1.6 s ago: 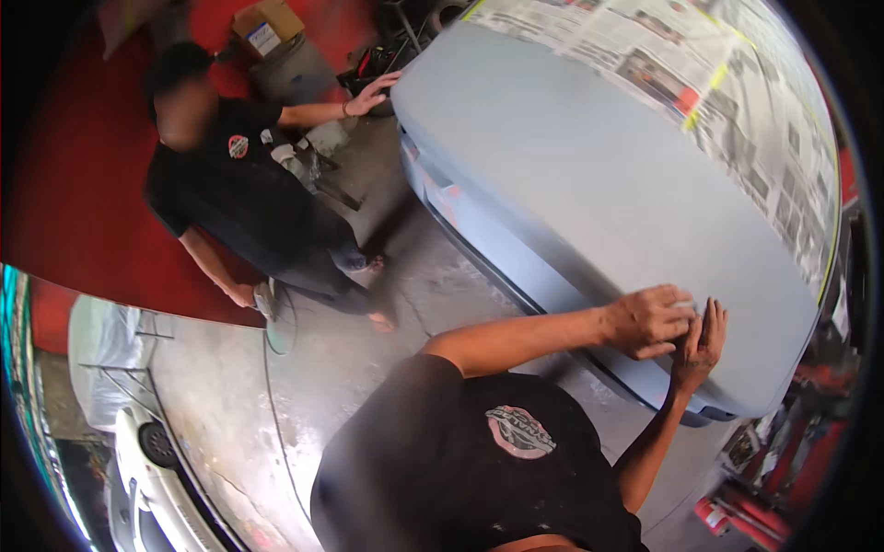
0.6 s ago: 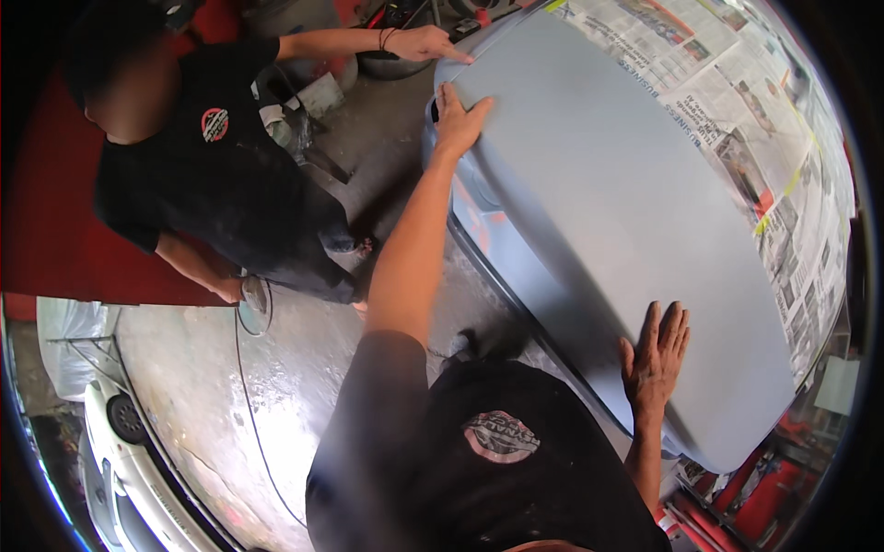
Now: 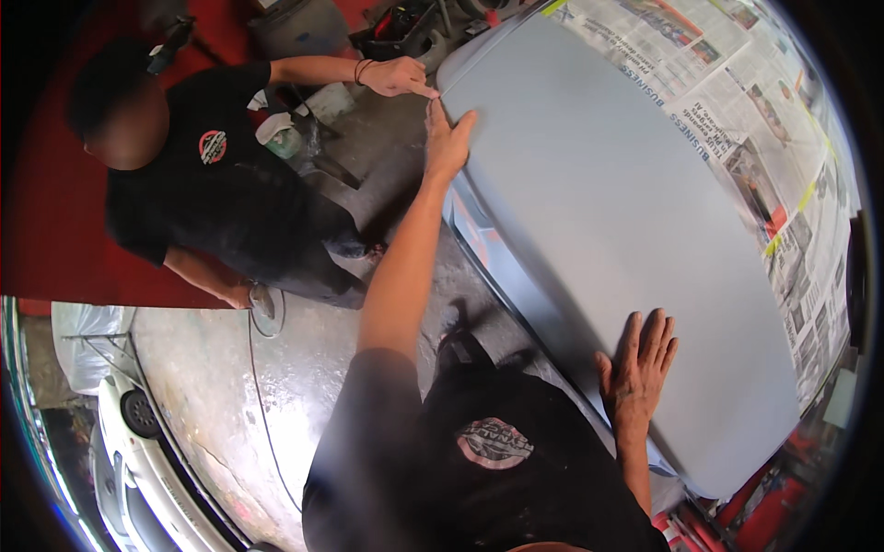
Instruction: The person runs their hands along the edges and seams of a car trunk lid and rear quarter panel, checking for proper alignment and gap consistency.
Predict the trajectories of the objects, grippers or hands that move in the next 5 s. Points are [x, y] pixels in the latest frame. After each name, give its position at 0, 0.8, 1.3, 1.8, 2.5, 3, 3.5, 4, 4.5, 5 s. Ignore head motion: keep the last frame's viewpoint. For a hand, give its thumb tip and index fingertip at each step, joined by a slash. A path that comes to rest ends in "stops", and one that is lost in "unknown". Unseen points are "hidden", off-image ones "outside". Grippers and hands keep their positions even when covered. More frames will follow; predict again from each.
left hand: [473, 113]/[434, 98] [475, 123]/[441, 103] [454, 136]/[442, 118] [464, 132]/[443, 108] [461, 122]/[441, 102] [462, 139]/[442, 116] [463, 137]/[449, 111] [477, 110]/[459, 86] [494, 124]/[474, 92] [445, 84]/[442, 73]
right hand: [600, 356]/[639, 315] [591, 327]/[637, 292] stops

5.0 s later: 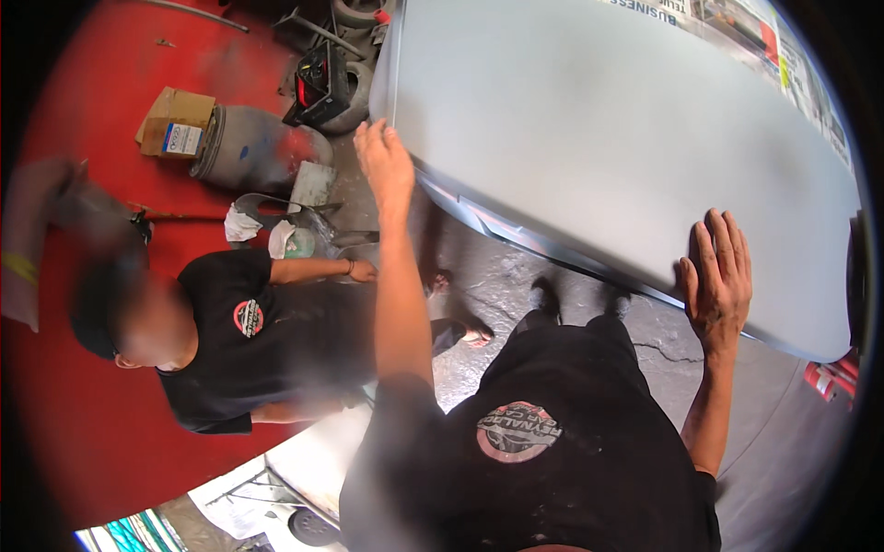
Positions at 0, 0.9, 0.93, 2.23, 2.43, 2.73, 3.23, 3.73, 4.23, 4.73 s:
left hand: [392, 129]/[381, 119] [377, 119]/[388, 96] [376, 119]/[388, 96] [514, 185]/[509, 155] [515, 188]/[509, 159] [513, 186]/[508, 157] [509, 183]/[503, 153] [482, 174]/[488, 153] [459, 151]/[454, 130] [453, 151]/[442, 132]
right hand: [691, 259]/[703, 222] [697, 247]/[706, 213] [698, 248]/[706, 214] [703, 262]/[707, 237] [702, 265]/[706, 242] [700, 261]/[703, 239] [697, 256]/[699, 233] [679, 264]/[684, 253] [808, 313]/[822, 311] [849, 287]/[851, 299]

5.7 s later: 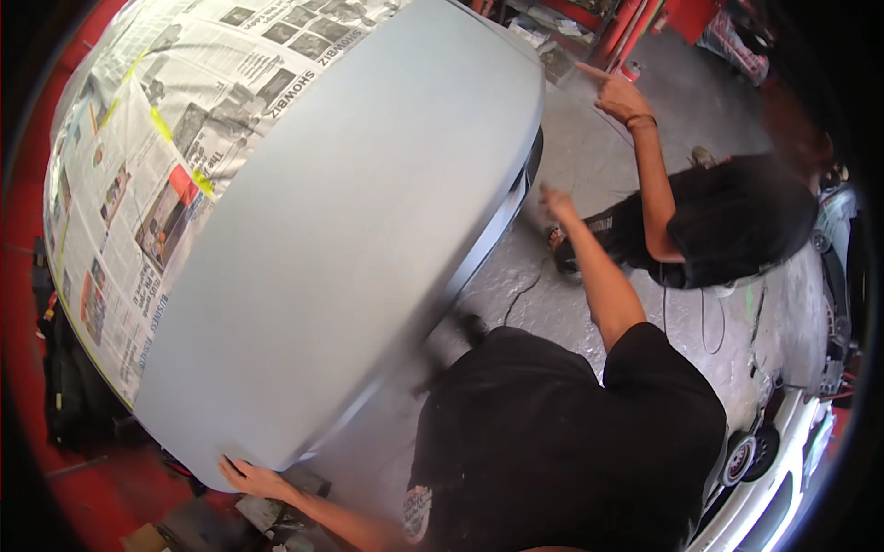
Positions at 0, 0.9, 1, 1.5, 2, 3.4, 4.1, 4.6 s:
left hand: [234, 462]/[221, 457] [236, 459]/[218, 459] [246, 466]/[228, 469] [415, 416]/[403, 410] [407, 417]/[396, 407] [416, 420]/[404, 409] [416, 429]/[413, 426] [318, 445]/[308, 445]
right hand: [539, 185]/[537, 195] [501, 297]/[494, 291] [507, 301]/[499, 295] [508, 302]/[502, 297] [494, 297]/[491, 292] [518, 178]/[511, 163] [525, 187]/[524, 170] [524, 303]/[512, 291]

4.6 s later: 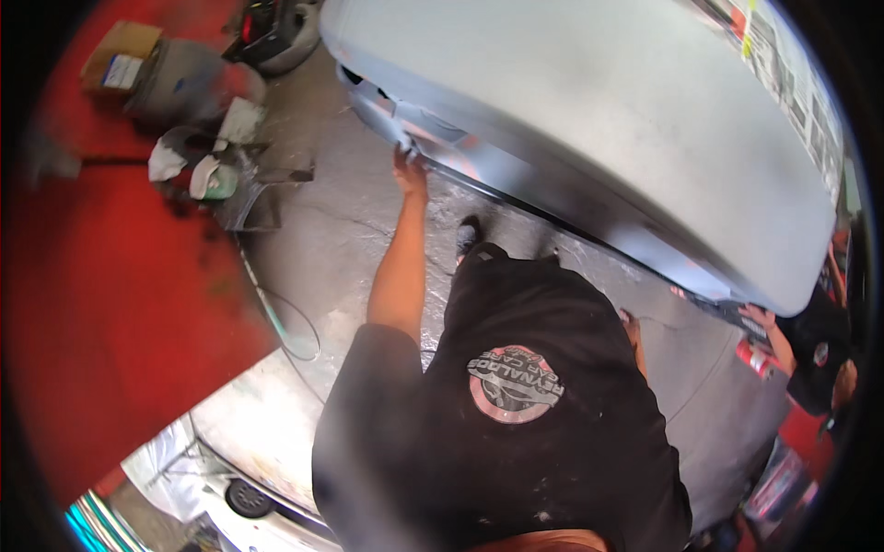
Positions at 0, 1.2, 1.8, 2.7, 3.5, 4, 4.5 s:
left hand: [416, 153]/[402, 141] [404, 141]/[401, 129] [419, 147]/[408, 128] [397, 142]/[393, 131] [759, 252]/[779, 237] [744, 225]/[755, 198] [747, 232]/[757, 211]
right hand: [621, 322]/[624, 306] [604, 308]/[603, 291] [609, 310]/[608, 295] [598, 326]/[604, 315] [721, 293]/[729, 282] [722, 294]/[731, 280] [704, 297]/[716, 281]

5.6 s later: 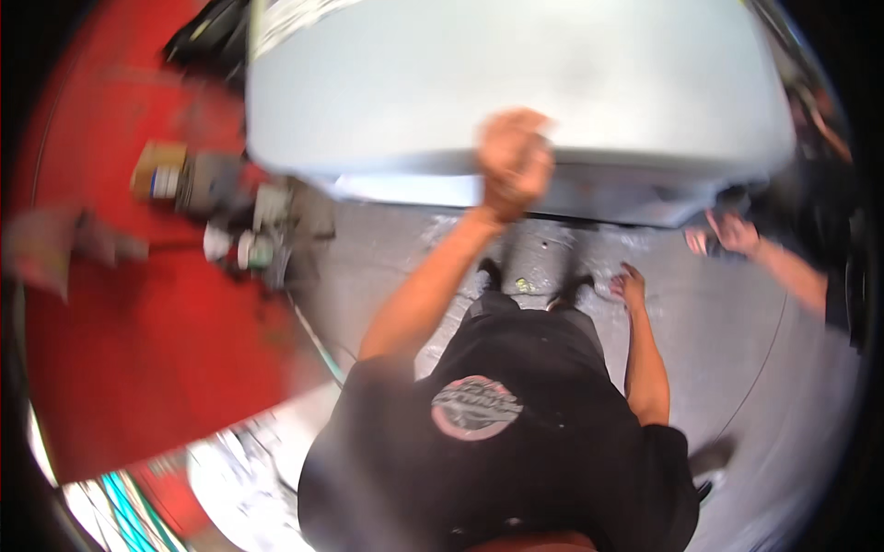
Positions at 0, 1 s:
left hand: [541, 153]/[551, 130] [343, 190]/[336, 179]
right hand: [621, 277]/[621, 261] [524, 282]/[531, 266]

